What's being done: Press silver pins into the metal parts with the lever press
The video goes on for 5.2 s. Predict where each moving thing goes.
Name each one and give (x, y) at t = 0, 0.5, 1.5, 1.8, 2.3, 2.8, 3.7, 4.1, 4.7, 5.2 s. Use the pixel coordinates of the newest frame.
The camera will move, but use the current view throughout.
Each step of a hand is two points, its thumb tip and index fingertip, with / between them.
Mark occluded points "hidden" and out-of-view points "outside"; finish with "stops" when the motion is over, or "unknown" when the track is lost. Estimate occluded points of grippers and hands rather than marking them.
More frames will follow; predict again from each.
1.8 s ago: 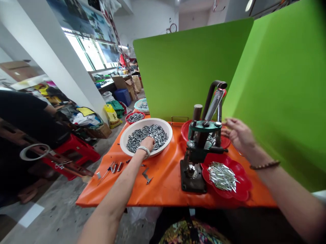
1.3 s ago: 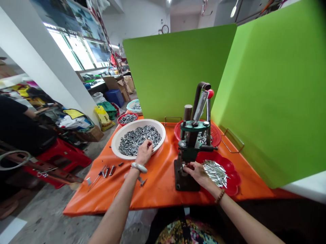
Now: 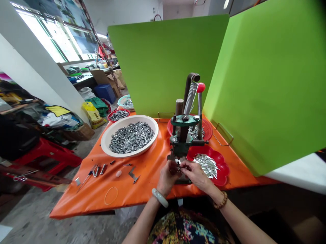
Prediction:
press lever with red knob: (200, 107) (200, 107) (200, 107) (200, 107) (200, 107) (201, 107) (207, 169) (203, 169) (202, 171) (203, 107)
left hand: (181, 174)/(177, 167) (177, 165)/(178, 160) (179, 165)/(178, 160) (178, 165)/(178, 160) (178, 163)/(178, 160) (179, 162)/(179, 162) (180, 166)/(177, 159) (180, 166)/(177, 159) (176, 166)/(176, 159) (137, 142)/(136, 141)
right hand: (182, 169)/(180, 169) (182, 162)/(181, 162) (183, 158)/(183, 158) (181, 158)/(181, 158) (179, 160)/(179, 160) (206, 83)/(195, 92) (199, 235)/(210, 243) (185, 206)/(180, 201) (186, 213)/(183, 214) (217, 82)/(209, 73)

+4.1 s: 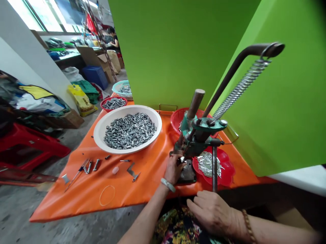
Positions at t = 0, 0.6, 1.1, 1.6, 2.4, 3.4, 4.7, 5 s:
press lever with red knob: (214, 171) (217, 175) (235, 101) (222, 102) stops
small metal part: hidden hidden hidden (150, 138) (183, 169) (185, 160) stops
left hand: (186, 164)/(183, 158) (182, 165)/(182, 158) (138, 136)/(136, 136) (152, 139)/(149, 138) (186, 170)/(178, 168) (183, 163)/(183, 157) stops
right hand: (196, 211)/(189, 205) (202, 223)/(197, 223) (275, 66)/(257, 55) (192, 158)/(191, 156) (202, 154)/(200, 155) (194, 159)/(192, 159) (188, 158)/(188, 157) (188, 159)/(186, 159)

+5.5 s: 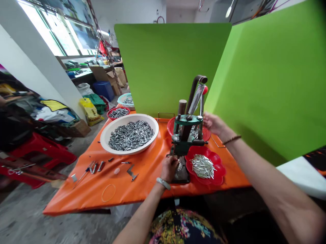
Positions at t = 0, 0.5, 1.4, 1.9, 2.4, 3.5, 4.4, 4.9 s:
press lever with red knob: (202, 108) (210, 138) (203, 170) (199, 166) (211, 116) (201, 108) stops
small metal part: hidden hidden hidden hidden hidden (150, 140) (176, 164) (176, 160)
left hand: (179, 161)/(178, 162) (178, 162)/(177, 162) (178, 165)/(176, 159) (178, 166)/(176, 159) (165, 154)/(166, 151) (150, 142)/(151, 140) (176, 164)/(176, 169) (175, 164)/(177, 159)
right hand: (203, 113)/(199, 117) (238, 84)/(229, 125) (185, 204)/(178, 198) (181, 198)/(182, 200) (225, 88)/(220, 76) (182, 154)/(183, 156) (179, 166)/(177, 165) (179, 162)/(178, 163)

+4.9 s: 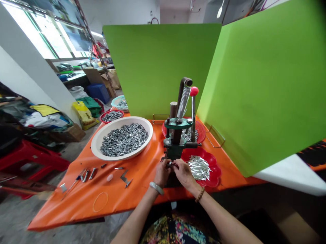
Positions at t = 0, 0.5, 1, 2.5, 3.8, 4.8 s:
press lever with red knob: (194, 110) (194, 110) (194, 110) (194, 110) (198, 174) (204, 135)
left hand: (170, 168)/(172, 162) (173, 168)/(172, 163) (172, 168)/(172, 162) (173, 165)/(172, 166) (174, 168)/(171, 162) (132, 143)/(134, 142)
right hand: (174, 166)/(172, 166) (190, 161)/(189, 163) (182, 159)/(181, 159) (189, 132)/(188, 132) (180, 219)/(182, 224) (231, 99)/(216, 89)

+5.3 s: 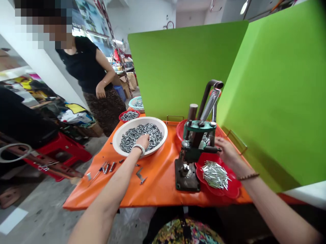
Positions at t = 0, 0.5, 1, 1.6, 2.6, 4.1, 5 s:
small metal part: hidden (166, 159) (175, 173) (185, 169) (185, 166) stops
left hand: (148, 140)/(149, 140) (166, 157)/(166, 159) (175, 169)/(176, 170) (185, 174)/(182, 172) (187, 171)/(187, 165) (186, 171)/(186, 165) (186, 168)/(186, 164)
right hand: (211, 141)/(211, 140) (186, 166)/(187, 168) (198, 161)/(198, 163) (191, 173)/(190, 173) (210, 168)/(207, 169) (193, 163)/(194, 162) (188, 164)/(187, 164)

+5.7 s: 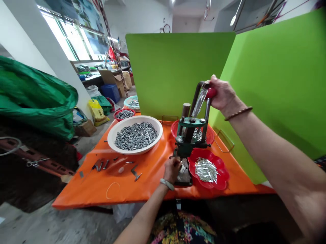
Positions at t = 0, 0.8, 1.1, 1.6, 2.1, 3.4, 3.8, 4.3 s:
press lever with red knob: (207, 113) (211, 169) (206, 172) (203, 169) hidden (205, 112) stops
left hand: (181, 163)/(180, 163) (181, 167)/(179, 160) (182, 167)/(179, 161) (175, 163)/(175, 158) (130, 139)/(132, 138) (175, 163)/(174, 168) (179, 167)/(180, 171) (180, 168)/(181, 173)
right hand: (220, 74)/(206, 90) (195, 219)/(200, 226) (186, 206)/(182, 203) (184, 204)/(186, 208) unknown

